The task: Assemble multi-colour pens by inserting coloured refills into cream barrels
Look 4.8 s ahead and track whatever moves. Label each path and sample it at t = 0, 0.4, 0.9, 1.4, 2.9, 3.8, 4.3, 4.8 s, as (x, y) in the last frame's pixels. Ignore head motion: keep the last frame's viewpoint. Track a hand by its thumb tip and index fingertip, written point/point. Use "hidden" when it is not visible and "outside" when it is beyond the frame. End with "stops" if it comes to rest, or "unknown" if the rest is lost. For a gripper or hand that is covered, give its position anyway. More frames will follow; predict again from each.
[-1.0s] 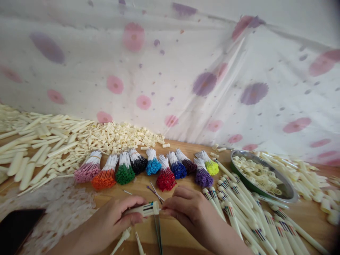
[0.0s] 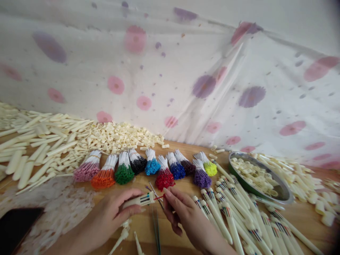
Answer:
cream pen barrel: (139, 201) (141, 209) (137, 202) (138, 213) (129, 195) (135, 196) (136, 196) (141, 205)
teal metal tweezers: (157, 229) (157, 229) (157, 229) (159, 232) (157, 211) (161, 206) (163, 206) (167, 211)
left hand: (141, 204)/(144, 195) (142, 213)/(147, 209) (137, 204)/(144, 199) (136, 215)/(145, 211) (126, 194)/(129, 189) (129, 192)/(135, 192) (129, 195)/(138, 191) (133, 204)/(144, 196)
right hand: (165, 189)/(167, 209) (157, 206)/(162, 216) (159, 220)/(166, 214) (163, 217)/(156, 217) (167, 216)/(162, 215) (165, 208)/(161, 213) (167, 206)/(161, 213) (171, 211)/(166, 217)

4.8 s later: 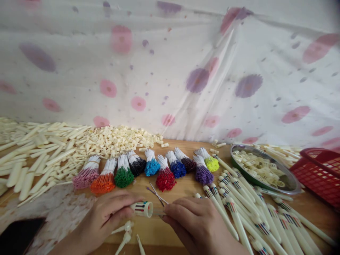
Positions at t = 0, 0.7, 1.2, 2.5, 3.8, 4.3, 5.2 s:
cream pen barrel: (139, 208) (129, 187) (127, 183) (129, 184) (139, 207) (141, 209) (132, 211)
blue pen refill: hidden hidden hidden hidden (165, 206) (160, 212) hidden
left hand: (131, 208)/(142, 199) (127, 189)/(132, 183) (126, 184)/(130, 179) (127, 186)/(130, 180) (132, 204)/(144, 200) (140, 209)/(151, 200) (133, 217)/(137, 207)
right hand: (168, 213)/(163, 220) (169, 214)/(170, 214) (184, 165)/(185, 170) (177, 169)/(179, 165) (174, 196)/(185, 208) (166, 207)/(177, 217) (164, 223)/(163, 208)

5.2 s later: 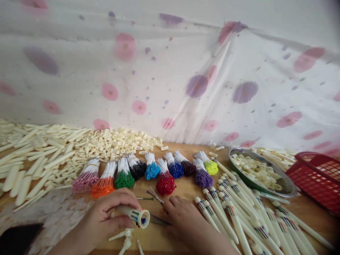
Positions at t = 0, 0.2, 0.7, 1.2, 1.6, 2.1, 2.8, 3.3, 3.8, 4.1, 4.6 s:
cream pen barrel: (135, 215) (133, 219) (133, 214) (136, 212) (138, 215) (141, 218) (142, 220) (143, 226) (142, 217) (137, 201) (136, 194)
teal metal tweezers: (160, 221) (159, 217) (166, 196) (170, 215) (168, 217) (168, 221) (166, 222) (163, 224) (164, 217) (165, 218) (171, 226)
left hand: (136, 221)/(139, 211) (133, 221)/(136, 211) (134, 218)/(137, 208) (133, 213)/(140, 205) (135, 218)/(143, 210) (138, 220)/(146, 214) (140, 218)/(149, 210) (140, 218)/(147, 219) (139, 212)/(146, 215) (135, 199)/(140, 196) (136, 200)/(138, 189)
right hand: (165, 228)/(163, 212) (164, 220)/(162, 210) (177, 203)/(171, 203) (173, 215)/(167, 210) (170, 219)/(169, 222) (175, 221)/(170, 227) (174, 225)/(166, 222) (178, 231)/(169, 225) (179, 216)/(171, 209) (175, 219)/(172, 217) (197, 165)/(197, 168)

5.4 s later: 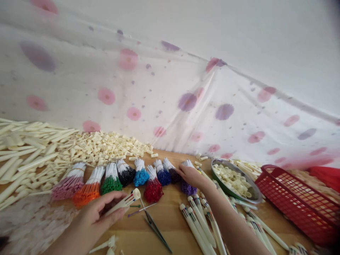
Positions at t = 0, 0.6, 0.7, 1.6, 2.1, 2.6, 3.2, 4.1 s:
cream pen barrel: (126, 200) (126, 201) (126, 200) (126, 209) (126, 211) (127, 213) (128, 216) (129, 218)
left hand: (124, 206)/(128, 196) (125, 205)/(127, 196) (126, 206)/(129, 196) (117, 212)/(133, 197) (117, 214)/(133, 200) (119, 215)/(133, 203) (121, 221)/(133, 208) (122, 222)/(134, 209)
right hand: (177, 175)/(178, 171) (177, 177)/(176, 176) (178, 177)/(178, 177) (173, 210)/(180, 223) (173, 212)/(179, 225) (170, 217)/(177, 230) (170, 214)/(175, 228) (172, 220)/(172, 229)

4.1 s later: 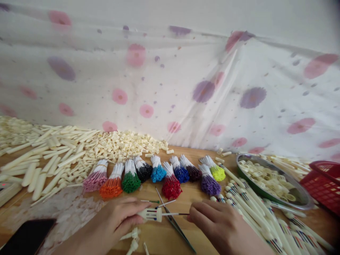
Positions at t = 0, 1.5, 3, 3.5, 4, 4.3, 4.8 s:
cream pen barrel: (149, 214) (151, 216) (150, 222) (150, 222) (151, 220) (153, 221) (152, 224)
teal metal tweezers: (180, 231) (180, 231) (181, 214) (180, 215) (179, 220) (178, 223) (177, 227)
left hand: (143, 217)/(153, 205) (146, 221)/(156, 208) (147, 217)/(158, 226) (147, 219)/(159, 221) (147, 226)/(157, 209) (150, 226)/(160, 211) (148, 229)/(156, 214)
right hand: (194, 221)/(194, 230) (186, 210)/(180, 227) (182, 215)/(181, 215) (182, 216)/(182, 219) (184, 219)/(184, 225) (184, 223)/(182, 228) (186, 228)/(180, 230)

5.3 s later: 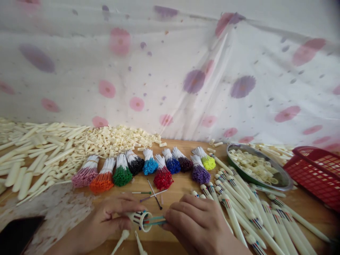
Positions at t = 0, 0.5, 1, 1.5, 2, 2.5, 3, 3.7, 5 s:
cream pen barrel: (139, 218) (140, 219) (136, 211) (126, 209) (135, 206) (137, 205) (137, 205) (135, 196) (137, 198)
teal metal tweezers: (159, 221) (159, 221) (165, 212) (162, 212) (170, 217) stops
left hand: (135, 221)/(144, 210) (136, 221)/(144, 210) (133, 218)/(139, 204) (125, 206)/(129, 203) (132, 206)/(137, 201) (134, 207)/(140, 200) (133, 207)/(138, 199) (133, 201)/(135, 191) (129, 199)/(142, 189)
right hand: (166, 221)/(164, 220) (168, 223)/(166, 227) (174, 210)/(172, 210) (164, 217)/(163, 207) (163, 235)/(150, 221) (162, 229)/(153, 216) (188, 170)/(189, 169) (198, 170)/(199, 168) (193, 185)/(188, 187)

